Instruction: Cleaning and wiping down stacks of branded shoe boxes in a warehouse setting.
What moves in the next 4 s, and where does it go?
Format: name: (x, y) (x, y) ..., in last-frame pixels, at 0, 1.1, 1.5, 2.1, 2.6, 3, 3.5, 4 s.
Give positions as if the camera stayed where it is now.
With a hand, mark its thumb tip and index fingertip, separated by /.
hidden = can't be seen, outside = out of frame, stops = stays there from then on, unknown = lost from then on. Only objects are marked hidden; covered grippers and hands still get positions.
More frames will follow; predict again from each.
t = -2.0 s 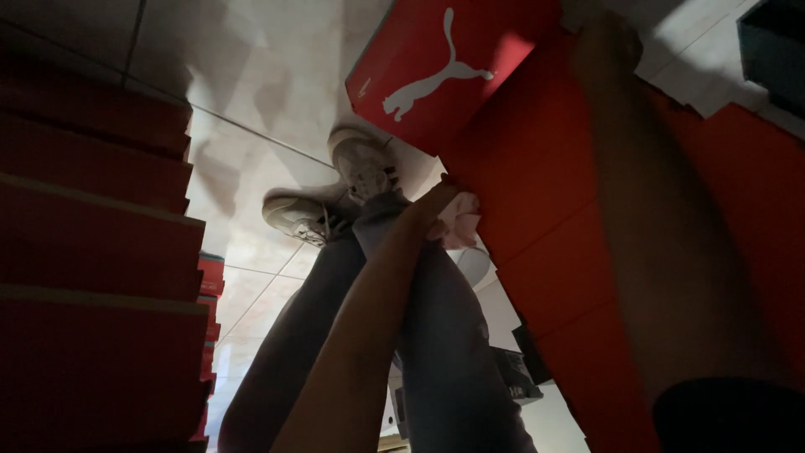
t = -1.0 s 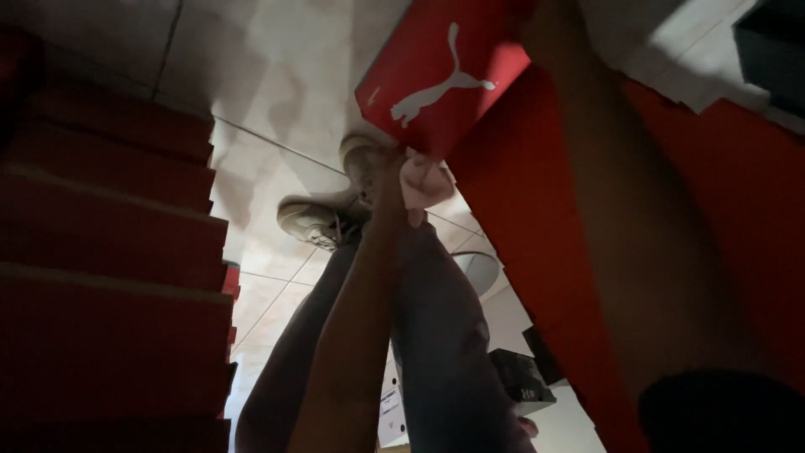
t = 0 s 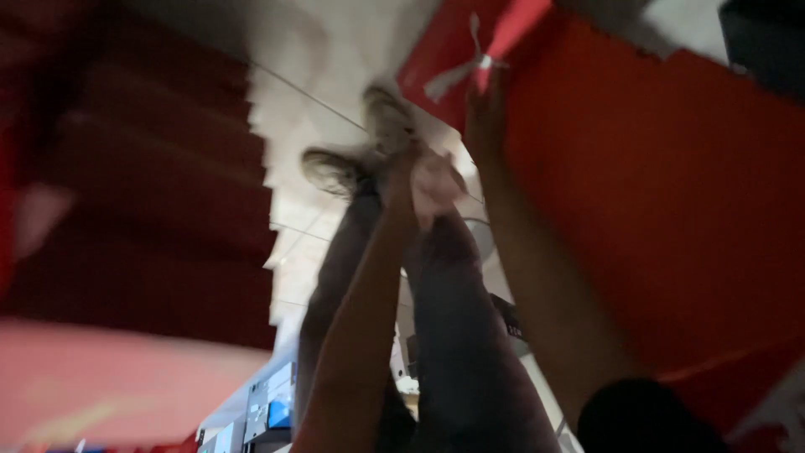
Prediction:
pink cloth: (435, 184) outside (303, 322) (292, 379) (164, 424) outside (75, 398) (68, 392)
red Puma shoe box: (468, 60) (330, 261) stops
red Puma shoe box: hidden outside (232, 356) (227, 402) outside (93, 427) (72, 438) outside
left hand: (414, 150)/(419, 164) outside/(230, 413) (263, 335)/(253, 336) (245, 376)/(234, 376) (129, 425)/(136, 406) (131, 393)/(137, 377) (147, 395)/(152, 355) (136, 387)/(147, 357)
right hand: (468, 77)/(491, 61) outside (281, 324)/(287, 289) (273, 370)/(292, 368) (139, 419)/(132, 389) outside/(41, 443) (142, 407)/(94, 413) (89, 395)/(49, 375)

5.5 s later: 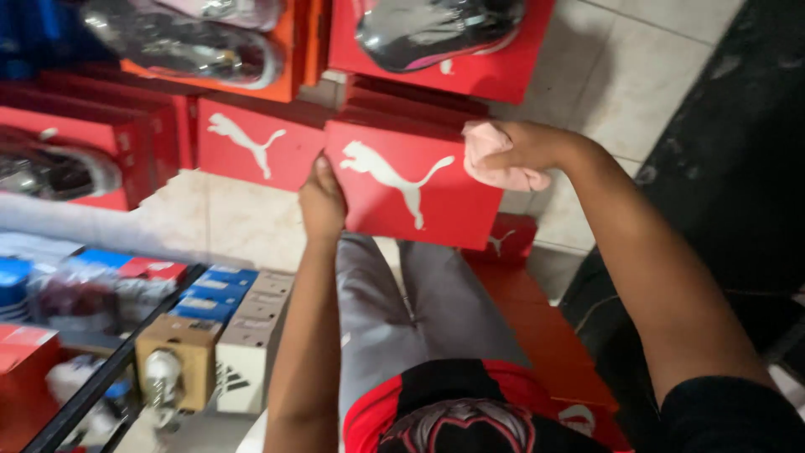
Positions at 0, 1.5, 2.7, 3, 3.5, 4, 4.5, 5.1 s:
pink cloth: (498, 157) (454, 144) (381, 112) (407, 173) (434, 184) (434, 186) (456, 193) (479, 199)
red Puma shoe box: (413, 182) (406, 178) (410, 170) (403, 169) (402, 172) (395, 175) (391, 171) (391, 166)
left hand: (320, 158)/(323, 148) (267, 168)/(283, 125) (257, 163)/(276, 114) (257, 165)/(278, 112) (311, 146)/(290, 119) (316, 144)/(304, 126) (325, 137)/(302, 129) (331, 134)/(312, 131)
right hand: (476, 169)/(468, 132) (397, 142)/(430, 105) (321, 141)/(320, 118) (363, 216)/(343, 187) (377, 213)/(375, 185) (372, 210)/(377, 175) (392, 209)/(411, 167) (474, 186)/(480, 170)

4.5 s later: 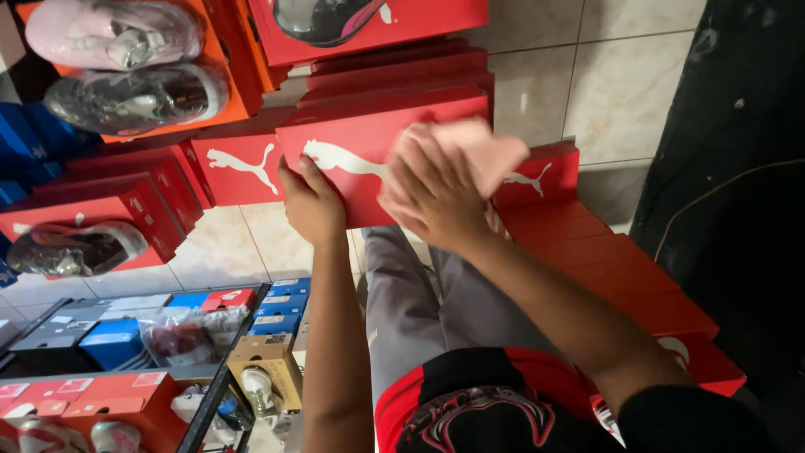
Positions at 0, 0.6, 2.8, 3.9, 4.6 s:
pink cloth: (455, 164) (483, 161) (481, 202) (341, 232) (272, 225)
red Puma shoe box: (384, 164) (381, 159) (409, 164) (419, 158) (384, 169)
left hand: (303, 157)/(284, 154) (305, 153)/(292, 154) (337, 172)/(314, 153) (334, 169)/(312, 141) (297, 248)/(262, 219)
right hand: (395, 204)/(396, 155) (470, 151)/(477, 128) (484, 196)/(477, 201) (342, 229)/(348, 219) (363, 227)/(357, 208)

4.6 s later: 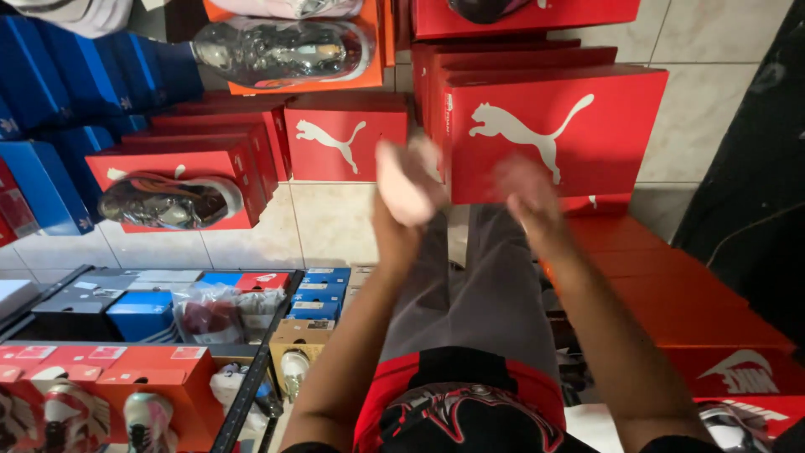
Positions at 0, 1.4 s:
pink cloth: (410, 180) (422, 213)
left hand: (432, 205)/(399, 173) (426, 220)/(424, 214)
right hand: (519, 189)/(502, 174) (556, 154)/(571, 109)

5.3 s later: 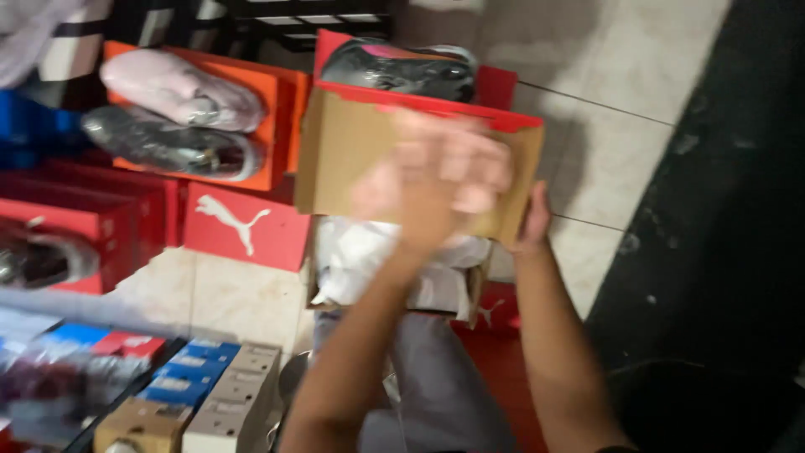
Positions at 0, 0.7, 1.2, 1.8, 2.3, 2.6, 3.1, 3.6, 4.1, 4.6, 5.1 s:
pink cloth: (434, 166) (474, 165) (471, 168) (480, 163) (493, 162) (408, 234) (299, 308) (348, 294) (521, 383) (478, 325) (465, 310)
red Puma shoe box: (409, 214) (411, 214) (410, 210) (419, 202) (436, 191) (457, 206) (442, 256) (429, 251) (554, 317) (522, 294) (501, 290)
left hand: (419, 214)/(447, 169) (511, 204)/(517, 157) (500, 211)/(507, 167) (520, 196)/(531, 154) (510, 201)/(528, 165) (419, 264)/(451, 240) (323, 268)/(317, 278) (377, 261)/(360, 261) (539, 355)/(523, 341) (487, 310)/(486, 305) (473, 300)/(469, 275)
right hand: (537, 179)/(502, 159) (547, 174)/(512, 152) (539, 173)/(511, 152) (544, 184)/(524, 158) (568, 184)/(544, 163) (635, 214)/(587, 177) (529, 249)/(538, 230) (506, 259)/(521, 257) (643, 328)/(640, 325) (576, 301)/(577, 290) (544, 285)/(545, 273)

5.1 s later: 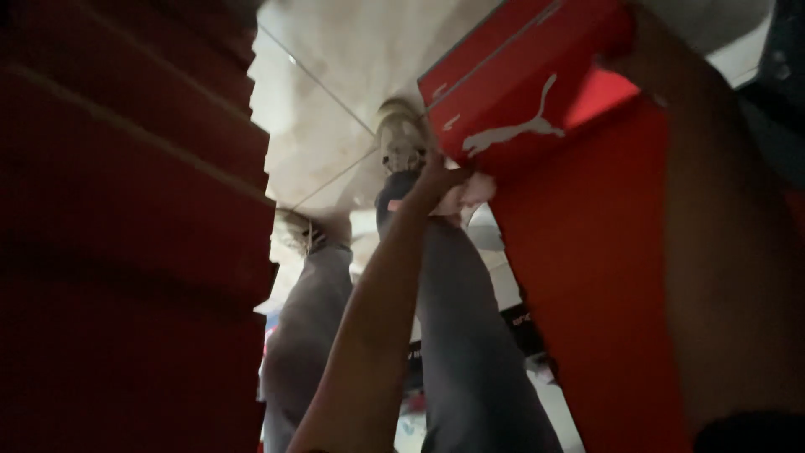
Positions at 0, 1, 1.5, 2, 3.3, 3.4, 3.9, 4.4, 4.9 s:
pink cloth: (468, 195) (457, 207) (434, 210) (365, 273) (275, 225) (268, 234) (160, 387) outside outside
red Puma shoe box: (535, 107) (517, 119) (517, 114) (671, 70) stops
red Puma shoe box: outside outside outside outside (32, 366) (17, 376) outside outside outside
left hand: (474, 169)/(450, 131) (457, 180)/(453, 157) (443, 183)/(419, 158) (372, 272)/(367, 257) (218, 231)/(210, 227) (218, 235)/(215, 232) (129, 346)/(118, 338) outside outside
right hand: (592, 47)/(595, 5) (558, 79)/(545, 59) (569, 66)/(597, 17) (405, 248)/(414, 238) (272, 220)/(273, 220) (266, 232)/(265, 227) (154, 396)/(154, 360) outside outside

